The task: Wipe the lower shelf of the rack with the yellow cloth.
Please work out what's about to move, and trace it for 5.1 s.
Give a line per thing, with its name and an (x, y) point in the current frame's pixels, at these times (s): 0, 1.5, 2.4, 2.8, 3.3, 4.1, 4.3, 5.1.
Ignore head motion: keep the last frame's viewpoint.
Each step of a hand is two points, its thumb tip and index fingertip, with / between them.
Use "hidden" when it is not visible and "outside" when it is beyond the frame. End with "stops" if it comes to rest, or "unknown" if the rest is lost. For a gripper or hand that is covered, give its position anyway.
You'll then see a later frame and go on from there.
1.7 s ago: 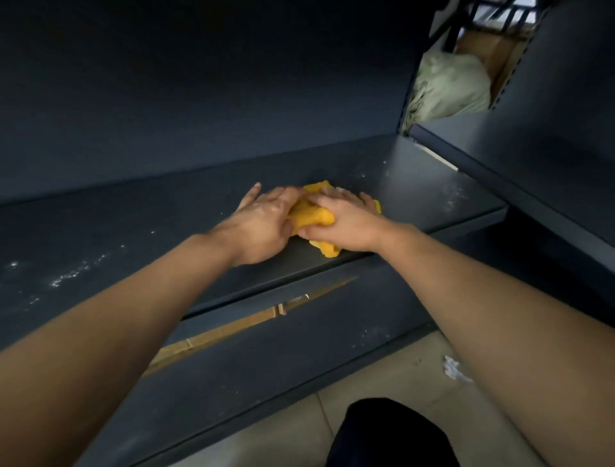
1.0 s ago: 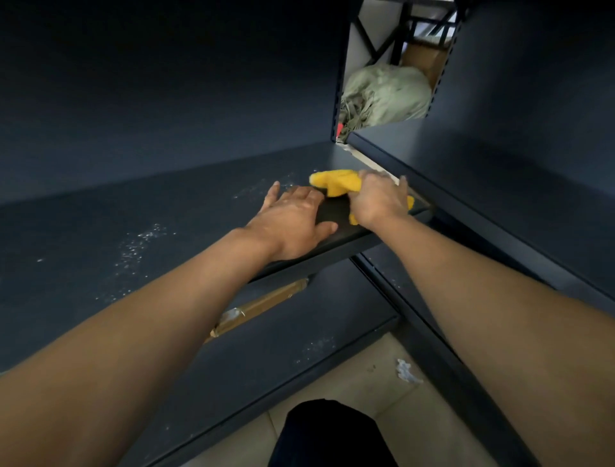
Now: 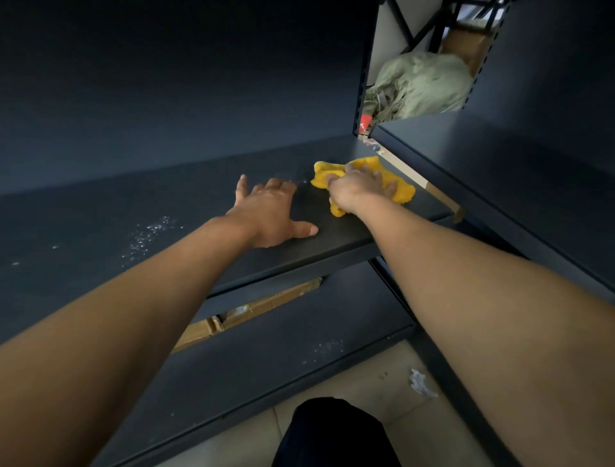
yellow cloth: (361, 185) (198, 208) (108, 260) (173, 242) (112, 264) (115, 266) (20, 293) outside
left hand: (317, 225)/(297, 180) (144, 266)/(119, 209) (40, 317)/(29, 240) (63, 317)/(54, 243) (46, 332)/(34, 249) outside outside outside
right hand: (333, 175)/(351, 166) (157, 208)/(171, 194) (46, 261)/(87, 234) (129, 245)/(158, 215) (58, 271)/(91, 231) (65, 272)/(99, 236) outside outside

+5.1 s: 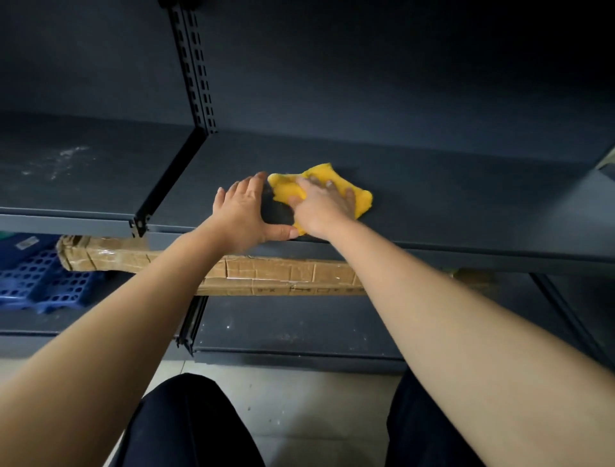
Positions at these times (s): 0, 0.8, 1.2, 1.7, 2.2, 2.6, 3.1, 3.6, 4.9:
yellow cloth: (319, 196) (284, 179) (287, 185) (394, 187) (396, 182) (291, 187) (238, 198) (268, 214) (232, 177)
left hand: (301, 231)/(265, 167) (271, 225)/(242, 167) (287, 222)/(255, 159) (388, 216)/(361, 157) (375, 208)/(340, 152) (259, 223)/(227, 163) (188, 224)/(177, 164) (182, 227)/(184, 170) (181, 231)/(169, 159)
right hand: (295, 197)/(298, 175) (261, 179)/(254, 164) (256, 184)/(254, 168) (378, 186)/(371, 170) (376, 179)/(372, 166) (260, 183)/(263, 171) (209, 192)/(217, 177) (237, 205)/(257, 190) (200, 171)/(209, 157)

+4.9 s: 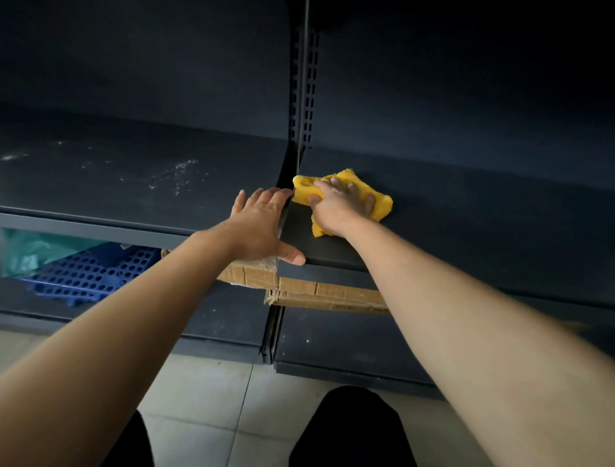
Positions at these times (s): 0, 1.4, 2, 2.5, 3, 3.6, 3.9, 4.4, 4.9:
yellow cloth: (341, 200) (184, 191) (235, 173) (186, 185) (139, 190) (164, 197) (131, 189) (154, 174) (114, 160)
left hand: (308, 259)/(291, 184) (137, 216)/(122, 163) (135, 216)/(128, 155) (137, 216)/(115, 154) (95, 210)/(76, 155) (81, 213)/(93, 165) (65, 210)/(78, 160) (73, 212)/(81, 153) (74, 215)/(62, 143)
right hand: (314, 194)/(317, 178) (149, 196)/(173, 171) (207, 172)/(226, 154) (167, 189)/(163, 169) (100, 201)/(118, 168) (135, 195)/(155, 174) (101, 190)/(123, 163) (125, 175)/(142, 149) (85, 162)/(81, 147)

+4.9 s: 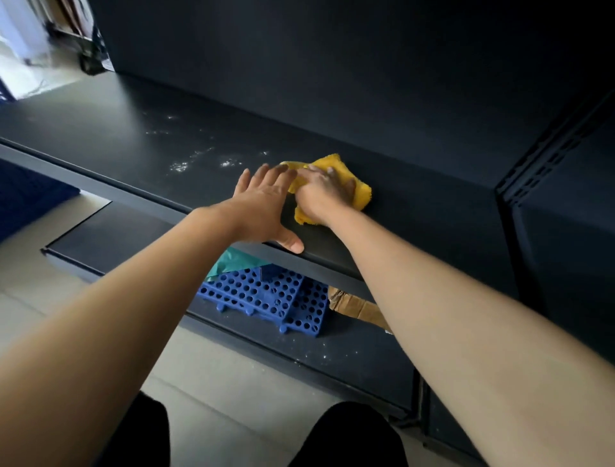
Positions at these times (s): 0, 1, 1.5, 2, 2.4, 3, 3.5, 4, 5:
yellow cloth: (327, 187) (255, 164) (268, 189) (211, 173) (223, 176) (260, 178) (205, 145) (228, 144) (148, 149)
left hand: (302, 250)/(295, 165) (213, 210)/(207, 129) (205, 207)/(206, 132) (155, 188)/(156, 119) (152, 190)/(167, 123) (158, 192)/(188, 128) (158, 192)/(168, 123) (138, 166)/(154, 105) (99, 167)/(124, 117)
right hand: (304, 186)/(294, 166) (229, 158)/(228, 144) (236, 185)/(250, 165) (182, 174)/(196, 149) (191, 175)/(211, 148) (234, 172)/(252, 150) (185, 143)/(177, 127) (206, 141)/(218, 117) (113, 150)/(131, 125)

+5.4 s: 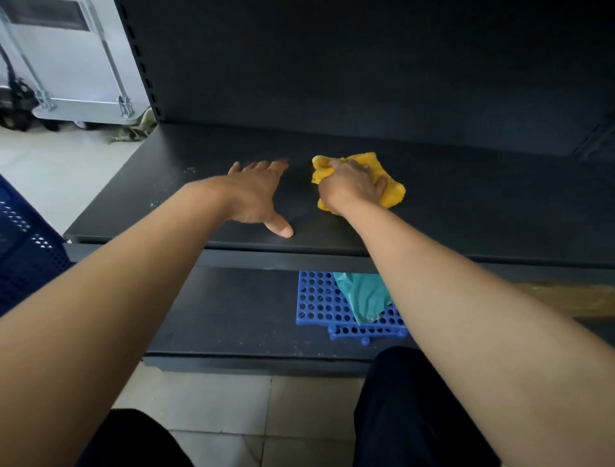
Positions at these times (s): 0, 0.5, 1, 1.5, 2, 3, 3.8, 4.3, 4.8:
yellow cloth: (358, 180) (292, 166) (289, 204) (222, 205) (274, 171) (209, 167) (239, 196) (130, 208) (228, 189)
left hand: (291, 233)/(289, 158) (288, 227)/(275, 191) (236, 241)/(215, 188) (178, 248)/(164, 188) (196, 227)/(183, 187) (185, 220)/(131, 169) (166, 242)/(115, 177) (98, 266)/(43, 189) (155, 219)/(127, 167)
right hand: (332, 184)/(333, 161) (265, 166)/(253, 161) (265, 210)/(246, 194) (190, 222)/(186, 183) (245, 172)/(253, 152) (185, 170)/(173, 154) (222, 203)/(194, 196) (92, 218)/(67, 231) (201, 194)/(184, 181)

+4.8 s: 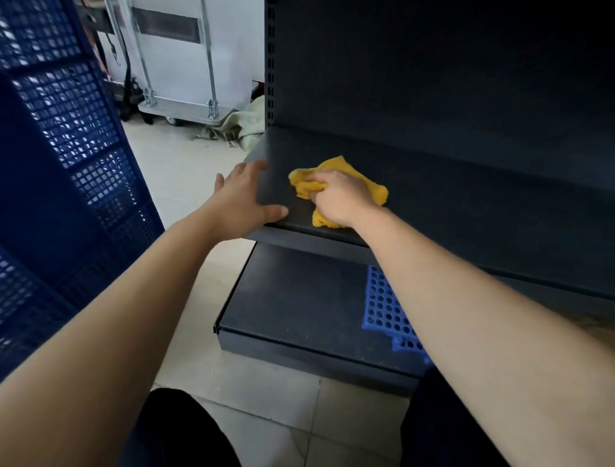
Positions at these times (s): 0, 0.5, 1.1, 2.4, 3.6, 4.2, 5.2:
yellow cloth: (337, 190) (337, 165) (296, 150) (513, 232) outside outside (477, 212)
left hand: (286, 206)/(267, 159) (304, 197)/(282, 168) (304, 196)/(286, 162) (455, 239)/(446, 212) (582, 265)/(577, 251) outside (464, 239)/(447, 194)
right hand: (314, 191)/(299, 178) (317, 162)/(311, 148) (276, 153)/(265, 142) (474, 221)/(470, 209) (593, 242)/(575, 236) outside (450, 208)/(436, 190)

